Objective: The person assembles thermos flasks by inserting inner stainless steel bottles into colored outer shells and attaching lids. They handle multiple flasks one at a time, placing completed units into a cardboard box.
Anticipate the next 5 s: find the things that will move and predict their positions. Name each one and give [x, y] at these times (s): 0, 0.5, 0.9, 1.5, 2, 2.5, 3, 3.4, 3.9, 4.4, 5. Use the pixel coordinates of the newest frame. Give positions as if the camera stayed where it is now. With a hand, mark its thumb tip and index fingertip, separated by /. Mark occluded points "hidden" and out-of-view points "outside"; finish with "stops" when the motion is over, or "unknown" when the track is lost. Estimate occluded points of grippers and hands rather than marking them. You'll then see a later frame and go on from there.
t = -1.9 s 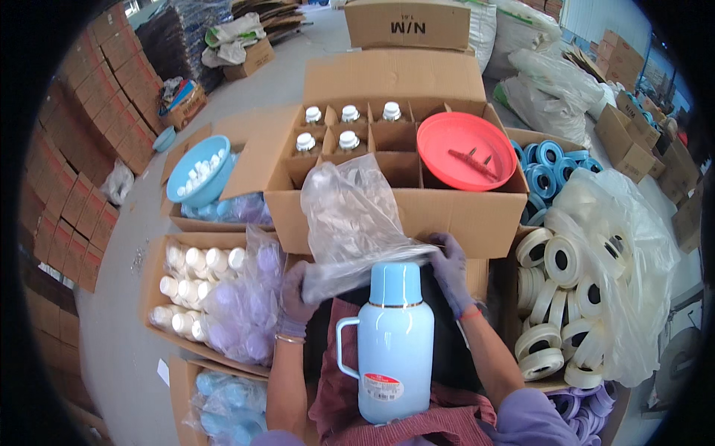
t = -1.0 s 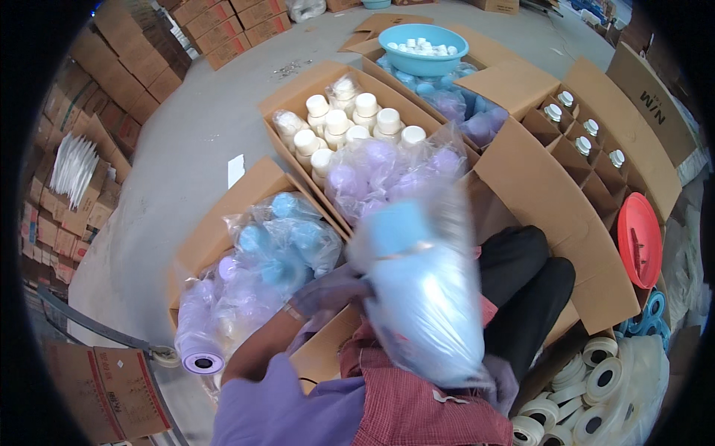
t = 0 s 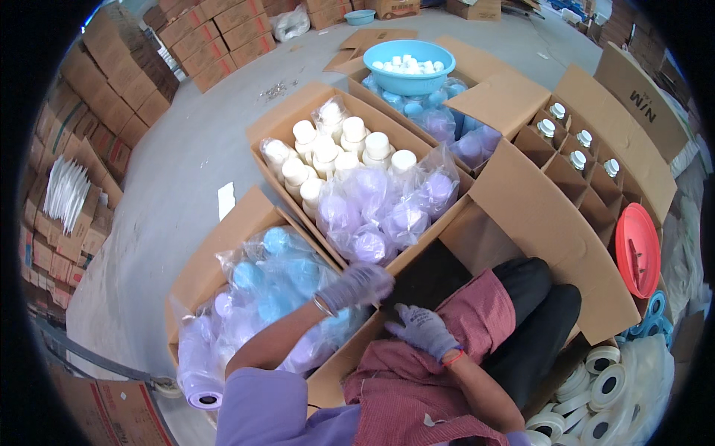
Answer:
cardboard box of bagged blue and purple flasks: [263, 307] [246, 325] [264, 308] [243, 335] [229, 295] [229, 295] [229, 295] [229, 295] [229, 295] hidden hidden
cardboard box of white and purple flasks: [357, 178] [357, 178] [357, 178] [357, 178] [355, 187] [344, 208] [319, 248] [321, 257] [325, 229] stops
white thermos shell with handle: [403, 163] [403, 163] [403, 163] [403, 163] [403, 163] [403, 163] [403, 163] [366, 253] [412, 226] [554, 316] [541, 324]
white cup lid: [403, 159] [403, 159] [403, 159] [403, 159] [403, 159] [403, 159] [403, 159] [362, 251] [325, 248] [483, 227] [639, 258]
left hand: [387, 290]/[386, 283] [329, 235]/[325, 241] [315, 247]/[312, 248] [258, 307]/[256, 307] [398, 264]/[391, 255] [326, 310]/[322, 299] [320, 372]/[314, 366] [362, 261]/[359, 228] [336, 278]/[377, 242] [480, 222]/[486, 203] [579, 167]/[581, 160]
right hand: [387, 326]/[399, 309] [386, 316]/[392, 304] [372, 324]/[384, 312] [293, 386]/[296, 379] [424, 239]/[432, 231] [424, 230]/[439, 210] [401, 272]/[420, 261] [422, 284]/[431, 267] [475, 221]/[444, 224] [604, 283]/[589, 282] [591, 191]/[594, 192]

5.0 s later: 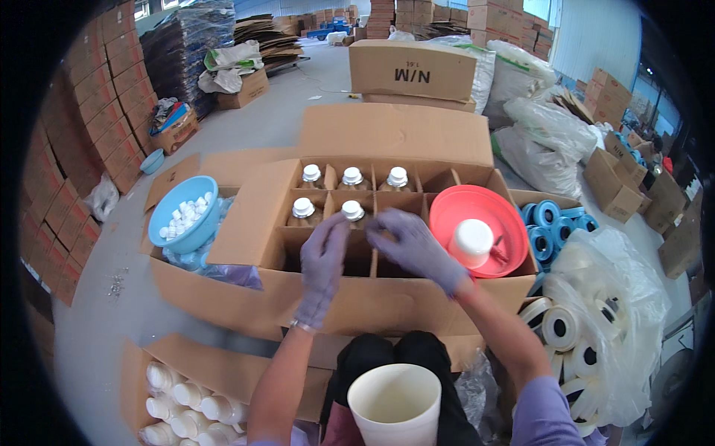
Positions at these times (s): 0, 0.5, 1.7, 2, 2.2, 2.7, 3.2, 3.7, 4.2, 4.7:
white thermos shell with handle: [395, 413] [395, 413] [337, 431] [349, 417] [341, 409] [359, 409] [402, 420] [417, 429] [407, 432] [407, 432]
silver inner bottle with white stopper: [352, 213] [354, 196] [355, 429] [364, 396] [373, 378] hidden hidden hidden hidden [414, 414]
cream base ring with black center: hidden hidden hidden hidden [548, 432] [548, 432] [540, 426] [549, 420] [552, 390] [429, 365]
left hand: [341, 228]/[343, 215] [308, 213]/[328, 219] [306, 416]/[291, 393] [322, 419]/[310, 402] [331, 420]/[321, 405] [329, 381]/[328, 362] [418, 380]/[404, 364] [457, 373]/[454, 353] [491, 395]/[532, 360] [385, 347]/[386, 315]
right hand: [370, 239]/[377, 232] [353, 189]/[349, 154] outside/[360, 443] outside/[381, 423] outside/[392, 400] outside/[407, 434] [528, 424]/[536, 401] [538, 413]/[552, 402] [565, 350]/[539, 328] [418, 358]/[428, 321]

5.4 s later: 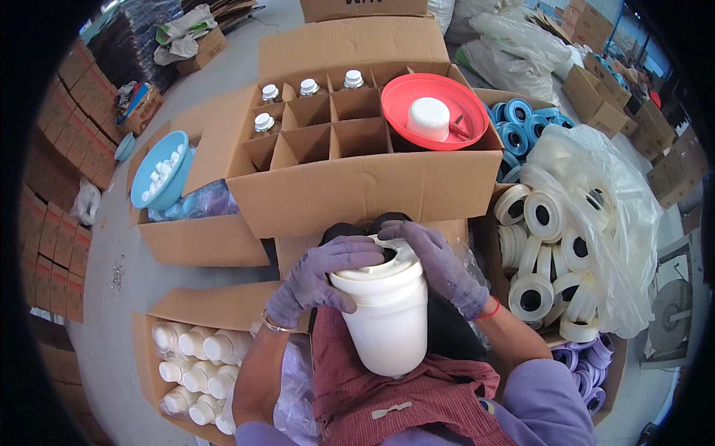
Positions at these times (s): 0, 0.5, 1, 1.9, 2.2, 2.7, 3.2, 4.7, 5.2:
white thermos shell with handle: [384, 314] [383, 323] [419, 350] [427, 293] [423, 318] [427, 321] [434, 298] [307, 218] [340, 256]
white cup lid: [428, 118] [428, 118] [428, 118] [428, 118] [428, 118] [428, 118] [428, 118] [423, 106] [410, 171]
cream base ring with black center: [378, 260] [377, 286] [487, 336] [506, 296] [518, 304] [523, 295] [499, 266] [231, 225] [275, 283]
left hand: [355, 320]/[374, 258] [359, 268]/[359, 239] [375, 342]/[379, 327] [394, 310]/[407, 294] [373, 298]/[381, 290] [379, 313]/[387, 301] [370, 300]/[375, 293] [287, 251]/[292, 250] [279, 264]/[300, 248]
right hand: [401, 239]/[386, 236] [416, 308]/[392, 282] [475, 310]/[472, 292] [483, 246]/[454, 244] [497, 275]/[469, 232] [502, 318]/[458, 239] [469, 257]/[443, 223] [418, 114]/[419, 82] [414, 208]/[385, 199]

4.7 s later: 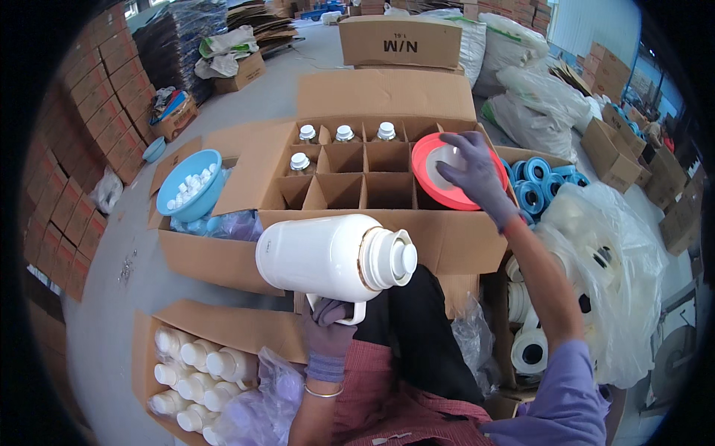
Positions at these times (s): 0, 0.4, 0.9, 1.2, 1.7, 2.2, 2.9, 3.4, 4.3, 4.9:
white thermos shell with handle: [330, 259] [358, 298] [401, 380] [414, 369] [393, 375] [393, 375] [393, 375] [399, 370] [222, 377] [222, 377]
white cup lid: [447, 165] [430, 227] [404, 303] [423, 297] [379, 303] [379, 303] [379, 303] [399, 291] hidden hidden
cream base ring with black center: [264, 256] [298, 308] hidden hidden hidden hidden hidden hidden hidden hidden
clear plastic bag: hidden hidden hidden hidden [473, 347] [505, 311] [363, 298] [390, 363] [224, 376] [224, 376]
banknotes: hidden hidden hidden hidden hidden hidden hidden hidden outside [442, 54]
left hand: [307, 286]/[313, 286] [299, 298]/[320, 286] [369, 378]/[379, 344] [381, 359]/[388, 327] [315, 288]/[329, 272] [498, 288]/[507, 285] [356, 365]/[342, 346] [352, 352]/[353, 335] [250, 410]/[241, 411] [237, 386]/[222, 385]
right hand: [442, 173]/[445, 141] [431, 261]/[405, 250] [444, 279]/[436, 276] [413, 306]/[400, 277] [470, 333]/[479, 332] [521, 272]/[512, 258] [436, 345]/[435, 333] [452, 415]/[448, 403] [442, 72]/[443, 72] [473, 37]/[445, 45]

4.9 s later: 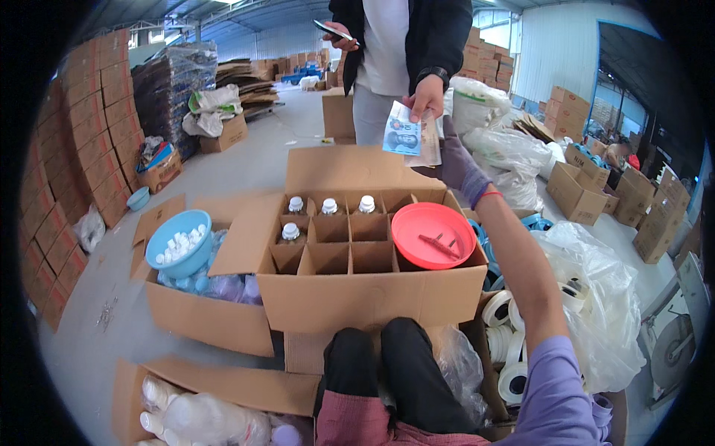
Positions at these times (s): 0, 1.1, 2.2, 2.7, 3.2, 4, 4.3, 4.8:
banknotes: [411, 134] [424, 172] [428, 202] hidden hidden [428, 182] [426, 196] [437, 204]
white thermos shell with handle: [217, 418] [217, 418] [217, 418] [217, 418] [183, 408] [384, 381] [387, 385] [388, 386]
white cup lid: [208, 414] [208, 414] [208, 414] [188, 413] [163, 410] [367, 444] [390, 442] [394, 444]
left hand: [227, 442]/[211, 440] [198, 418]/[197, 412] [400, 217]/[399, 219] [199, 376]/[186, 370] [185, 422]/[153, 397] outside/[359, 443] [354, 423]/[336, 398] [393, 443]/[360, 409]
right hand: [438, 119]/[414, 127] [438, 194]/[430, 187] [434, 235]/[420, 219] unknown

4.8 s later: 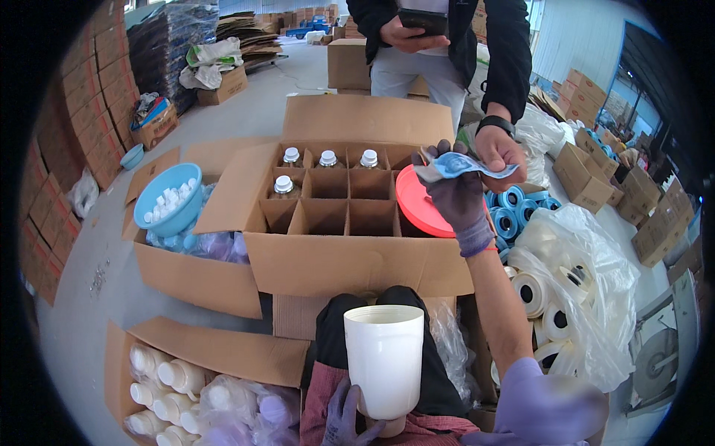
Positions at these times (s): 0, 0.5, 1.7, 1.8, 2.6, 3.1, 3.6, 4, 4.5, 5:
banknotes: [460, 167] [465, 171] [480, 182] [478, 183] [438, 170] [422, 181] [426, 206] stops
white thermos shell with handle: [384, 362] [383, 361] [384, 362] [384, 362] [391, 359] [390, 364] [397, 357] [331, 308] [345, 315] [383, 370]
white cup lid: [387, 426] [386, 427] hidden hidden [396, 423] [398, 421] [400, 420] [429, 361] [484, 228] [452, 211]
left hand: [385, 423]/[353, 386] [383, 421]/[352, 386] [438, 205]/[458, 179] [437, 199]/[452, 181] [399, 185]/[400, 174] [401, 178]/[398, 176] [375, 274]/[372, 256] [250, 285]/[268, 283] [283, 277]/[291, 274] [344, 341]/[355, 352]
right hand: [469, 165]/[460, 147] [470, 172]/[459, 151] [479, 175]/[455, 149] [477, 177]/[456, 154] [413, 303]/[398, 295] [392, 332]/[382, 322] [414, 338]/[417, 334] [441, 357]/[443, 310] [468, 251]/[492, 202] [471, 241]/[480, 221]

